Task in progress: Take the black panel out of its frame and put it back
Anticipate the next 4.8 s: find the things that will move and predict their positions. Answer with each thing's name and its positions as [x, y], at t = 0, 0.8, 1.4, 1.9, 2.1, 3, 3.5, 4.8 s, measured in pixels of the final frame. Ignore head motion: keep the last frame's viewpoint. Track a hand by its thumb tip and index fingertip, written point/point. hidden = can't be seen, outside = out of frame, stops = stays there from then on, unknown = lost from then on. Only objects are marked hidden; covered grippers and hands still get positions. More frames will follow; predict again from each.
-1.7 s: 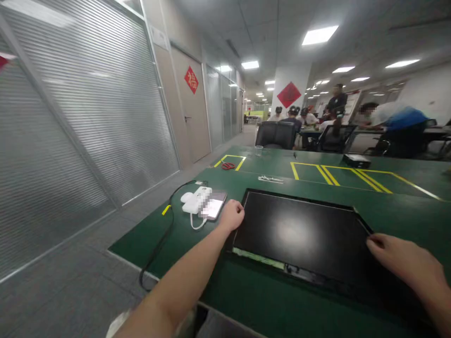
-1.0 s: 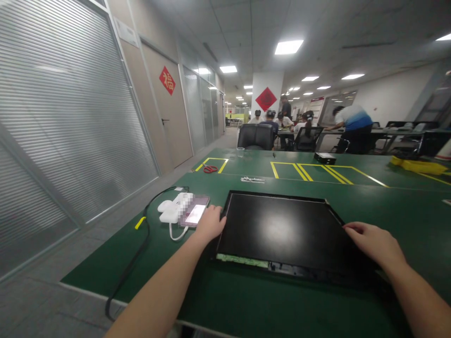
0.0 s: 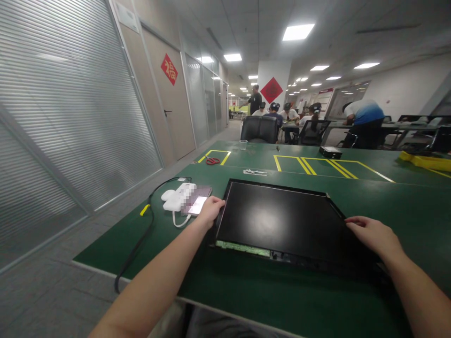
black flat display panel: [278, 219] [277, 219] [277, 217] [278, 219] [278, 219] [280, 219] [280, 218] [287, 207]
left hand: [225, 202]/[222, 203] [230, 199]/[226, 195] [232, 197]/[231, 198] [233, 206]/[231, 204] [233, 208]/[230, 205] [232, 209]/[227, 208] [233, 207]/[229, 205] [229, 200]/[227, 192]
right hand: [348, 221]/[345, 224] [343, 222]/[341, 223] [341, 223]/[340, 222] [339, 223]/[338, 221] [339, 223]/[338, 221] [334, 225]/[338, 222] [333, 224]/[336, 220] [344, 213]/[347, 213]

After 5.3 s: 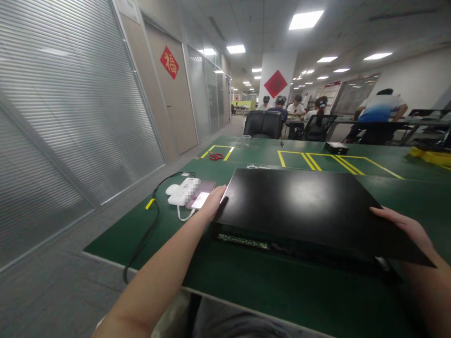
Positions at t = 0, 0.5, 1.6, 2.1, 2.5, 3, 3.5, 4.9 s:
black flat display panel: [300, 206] hidden [399, 200] [348, 190] [308, 203] [278, 196] [275, 200] [282, 209]
left hand: [227, 186]/[229, 190] [228, 203]/[232, 198] [223, 206]/[233, 200] [228, 202]/[233, 198] [231, 193]/[236, 192] [220, 186]/[227, 176] [225, 195]/[232, 181] [236, 206]/[240, 194]

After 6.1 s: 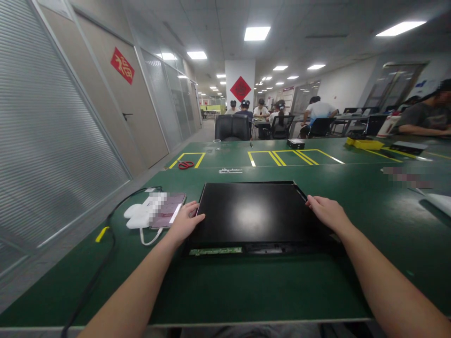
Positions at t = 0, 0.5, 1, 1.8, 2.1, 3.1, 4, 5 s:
black flat display panel: [252, 211] [253, 213] [254, 214] [253, 214] [253, 214] [249, 208] [250, 208] [253, 196]
left hand: [204, 214]/[203, 207] [205, 219]/[203, 213] [205, 219]/[205, 210] [196, 215]/[199, 212] [195, 216]/[200, 213] [199, 206]/[195, 200] [202, 203]/[206, 198] [194, 202]/[197, 189]

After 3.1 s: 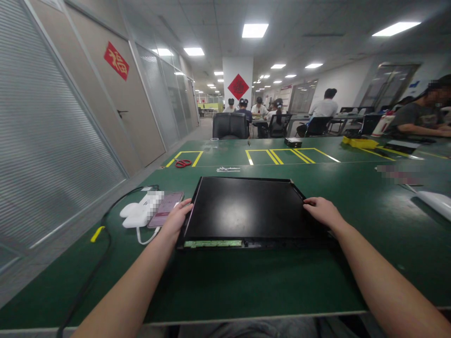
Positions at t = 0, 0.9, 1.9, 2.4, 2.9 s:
black flat display panel: [247, 207] [247, 206] [250, 195] [272, 192] [329, 177]
left hand: [197, 205]/[193, 199] [200, 201]/[203, 197] [191, 200]/[195, 188] [196, 201]/[201, 199] [193, 217]/[201, 209]
right hand: [304, 205]/[302, 203] [304, 206]/[302, 204] [311, 189]/[304, 189] unknown

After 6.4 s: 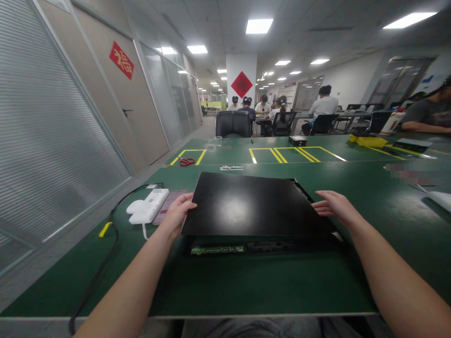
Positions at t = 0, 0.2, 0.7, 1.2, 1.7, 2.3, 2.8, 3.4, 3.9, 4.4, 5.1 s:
left hand: [197, 206]/[195, 196] [199, 208]/[197, 199] [203, 211]/[201, 202] [205, 212]/[203, 203] [208, 213]/[204, 205] [209, 213]/[204, 206] [208, 214]/[204, 205] [205, 215]/[204, 208] [205, 216]/[204, 209] [199, 213]/[200, 210] [200, 205]/[202, 198]
right hand: [315, 194]/[314, 194] [314, 195]/[314, 194] [314, 196]/[315, 194] [311, 200]/[311, 199] [311, 200]/[310, 200] [310, 200]/[309, 201] [311, 200]/[310, 202] [311, 200]/[310, 202] [310, 200]/[309, 202] [319, 200]/[318, 201] [314, 204]/[315, 206]

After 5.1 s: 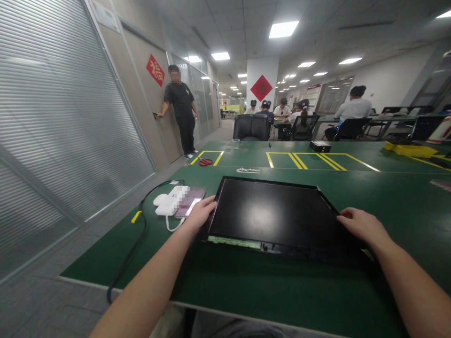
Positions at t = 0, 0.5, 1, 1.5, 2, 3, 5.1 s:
black flat display panel: [273, 212] [274, 211] [274, 210] [273, 209] [273, 208] [278, 201] [388, 200]
left hand: [219, 204]/[220, 197] [220, 202]/[216, 195] [221, 202]/[217, 195] [222, 199]/[216, 194] [223, 198]/[223, 195] [226, 207]/[225, 186] [227, 217]/[230, 212]
right hand: [339, 216]/[339, 218] [339, 216]/[339, 218] [338, 216]/[339, 218] [338, 217]/[339, 218] [342, 217]/[340, 216] [336, 207]/[338, 210] [410, 212]/[435, 214]

